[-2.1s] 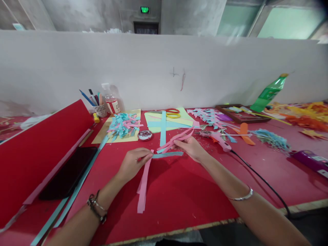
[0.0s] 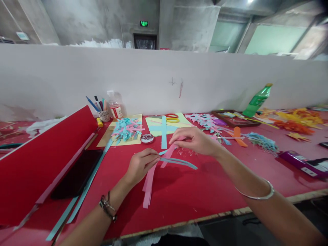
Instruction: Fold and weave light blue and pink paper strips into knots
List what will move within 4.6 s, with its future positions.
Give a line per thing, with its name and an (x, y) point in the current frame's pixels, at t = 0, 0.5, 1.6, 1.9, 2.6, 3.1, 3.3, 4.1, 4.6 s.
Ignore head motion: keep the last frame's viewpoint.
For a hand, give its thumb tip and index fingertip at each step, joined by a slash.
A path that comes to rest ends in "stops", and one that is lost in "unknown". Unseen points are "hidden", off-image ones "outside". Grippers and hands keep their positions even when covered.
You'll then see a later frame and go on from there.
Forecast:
folded pink paper strip: (170, 152) (164, 153) (157, 167) (158, 162) (157, 160) (157, 169) (161, 164) (162, 170) (162, 178)
folded pink paper strip: (149, 182) (150, 180) (151, 176) (151, 172) (149, 171) (151, 176) stops
folded light blue paper strip: (178, 161) (174, 156) (161, 154) (159, 150) (158, 150) (161, 150) (166, 148) (164, 151) (164, 152)
left hand: (157, 159)/(161, 159) (156, 156)/(159, 158) (152, 153)/(155, 156) (151, 150)/(155, 152) (152, 149)/(156, 153) (155, 148)/(158, 153) (157, 148)/(160, 153) (159, 150)/(160, 154) (160, 150)/(156, 159)
right hand: (176, 143)/(170, 144) (167, 146)/(162, 143) (159, 146)/(156, 150) (160, 143)/(157, 145) (159, 147)/(155, 149) (165, 152)/(158, 148) (166, 151)/(162, 148) (169, 152)/(165, 157) (167, 152)/(166, 157)

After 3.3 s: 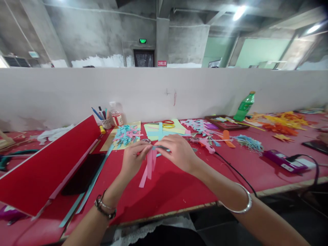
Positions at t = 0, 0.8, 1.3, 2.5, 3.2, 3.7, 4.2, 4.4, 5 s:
folded pink paper strip: (154, 160) (155, 164) (154, 170) (145, 178) (173, 163) (177, 159) (173, 159) (174, 160) (181, 162)
folded pink paper strip: (148, 167) (147, 169) (147, 169) (140, 149) (148, 158) (148, 171) (149, 172) (149, 172) (151, 173)
folded light blue paper strip: (157, 147) (156, 150) (156, 150) (147, 131) (145, 137) (155, 145) (156, 145) (157, 145) (156, 148)
left hand: (151, 147)/(153, 151) (152, 149)/(153, 153) (153, 149)/(151, 157) (133, 138)/(134, 140) (136, 144)/(137, 147) (143, 150)/(144, 152) (144, 150)/(144, 153) (144, 151)/(145, 154) (145, 152)/(146, 155)
right hand: (157, 149)/(155, 147) (158, 149)/(157, 154) (158, 150)/(158, 154) (142, 165)/(149, 157) (160, 150)/(160, 149) (168, 141)/(167, 140) (166, 141)/(167, 144) stops

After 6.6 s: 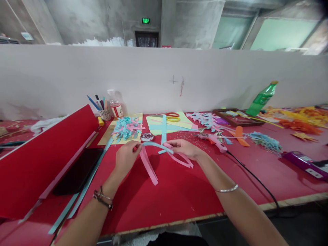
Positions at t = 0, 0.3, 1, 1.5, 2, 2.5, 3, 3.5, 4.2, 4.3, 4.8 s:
folded pink paper strip: (179, 158) (174, 144) (171, 118) (163, 121) (158, 123) (159, 123) (157, 126) (159, 141) (151, 143) (156, 148) (149, 146)
folded pink paper strip: (149, 166) (149, 168) (151, 169) (151, 169) (152, 171) (152, 171) (152, 170) (152, 165) (153, 163) (153, 162) (149, 154)
folded light blue paper strip: (156, 144) (157, 142) (154, 141) (155, 142) (157, 143) (157, 143) (157, 142) (149, 141) (147, 139) (145, 139) (148, 126)
left hand: (141, 146)/(141, 146) (142, 147)/(142, 147) (143, 147)/(143, 148) (144, 148)/(144, 149) (146, 149)/(146, 150) (145, 149)/(146, 151) (145, 149)/(145, 150) (143, 146)/(143, 146) (142, 143)/(143, 146) (142, 143)/(143, 145) (136, 140)/(138, 142)
right hand: (170, 151)/(165, 146) (177, 136)/(176, 137) (174, 107)/(175, 114) (166, 114)/(167, 118) (160, 116)/(160, 119) (161, 116)/(160, 119) (159, 118)/(159, 122) (149, 129)/(149, 125) (150, 133)/(153, 134) (149, 136)/(155, 141) (146, 132)/(146, 140)

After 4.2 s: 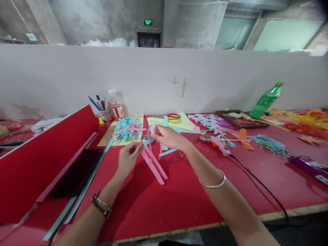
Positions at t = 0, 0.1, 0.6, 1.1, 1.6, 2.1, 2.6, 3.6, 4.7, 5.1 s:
folded pink paper strip: (152, 145) (157, 150) (150, 148) (155, 149) (154, 150) (155, 150) (153, 148) (156, 148) (158, 149) (159, 150)
folded pink paper strip: (154, 166) (153, 165) (150, 156) (150, 155) (148, 157) (149, 157) (151, 156) (154, 152) (156, 153) (156, 155)
folded light blue paper strip: (148, 141) (146, 141) (149, 128) (146, 127) (144, 133) (145, 131) (146, 131) (148, 129) (147, 132) (147, 133)
left hand: (143, 145)/(143, 148) (142, 145)/(143, 148) (136, 142)/(138, 144) (135, 142)/(136, 144) (135, 142)/(136, 144) (135, 142)/(137, 144) (137, 143)/(139, 145) (141, 144)/(142, 145) stops
right hand: (151, 135)/(154, 136) (150, 138)/(156, 143) (147, 134)/(147, 142) (145, 137)/(147, 144) (142, 140)/(145, 146) (143, 141)/(145, 147) (143, 139)/(143, 144) (145, 139)/(149, 143) (147, 142)/(154, 143) (147, 142)/(155, 143)

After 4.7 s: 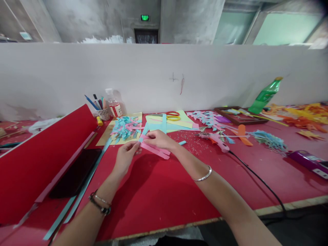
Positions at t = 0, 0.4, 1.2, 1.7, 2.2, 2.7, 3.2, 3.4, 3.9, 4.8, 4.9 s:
folded pink paper strip: (156, 147) (158, 148) (160, 149) (158, 148) (158, 148) (153, 145) (162, 162) (165, 176) (176, 174) (175, 177) (176, 177)
folded pink paper strip: (154, 152) (155, 153) (156, 153) (155, 154) (155, 154) (155, 152) (162, 167) (164, 181) (167, 185) (181, 189) (181, 189)
folded light blue paper strip: (145, 131) (145, 131) (145, 133) (145, 132) (144, 134) (144, 132) (154, 145) (155, 157) (156, 162) (160, 164) (160, 164)
left hand: (140, 143)/(140, 144) (141, 144)/(141, 145) (141, 145)/(142, 146) (141, 144)/(141, 146) (141, 144)/(141, 147) (142, 144)/(142, 147) (154, 161)/(151, 170) (157, 175)/(152, 184) (155, 182)/(153, 179) (156, 182)/(159, 175) (157, 182)/(159, 175)
right hand: (145, 140)/(153, 142) (146, 141)/(154, 141) (145, 142)/(154, 142) (144, 139)/(150, 144) (145, 139)/(149, 145) (144, 138)/(145, 143) (154, 157)/(157, 159) (156, 170)/(159, 172) (159, 174)/(162, 178) (176, 172)/(179, 176) (177, 172)/(180, 174)

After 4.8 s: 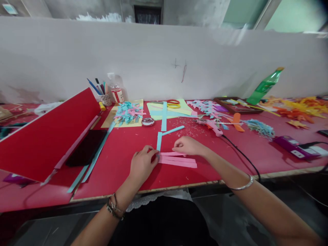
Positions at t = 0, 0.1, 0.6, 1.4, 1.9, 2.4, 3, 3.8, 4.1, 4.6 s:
folded pink paper strip: (177, 162) (177, 162) (177, 162) (176, 163) (171, 160) (168, 159) stops
left hand: (156, 156)/(158, 152) (157, 157)/(158, 152) (157, 156)/(158, 152) (157, 157)/(157, 154) (156, 157)/(157, 154) (158, 161)/(158, 154) (153, 168)/(162, 162) (158, 164)/(160, 163) stops
right hand: (173, 149)/(176, 153) (175, 149)/(177, 151) (174, 153)/(174, 154) (177, 155)/(175, 156) (177, 156)/(175, 150) (167, 161)/(165, 154) (169, 161)/(171, 159) (174, 159)/(173, 154) (170, 161)/(166, 150) (172, 163)/(169, 154)

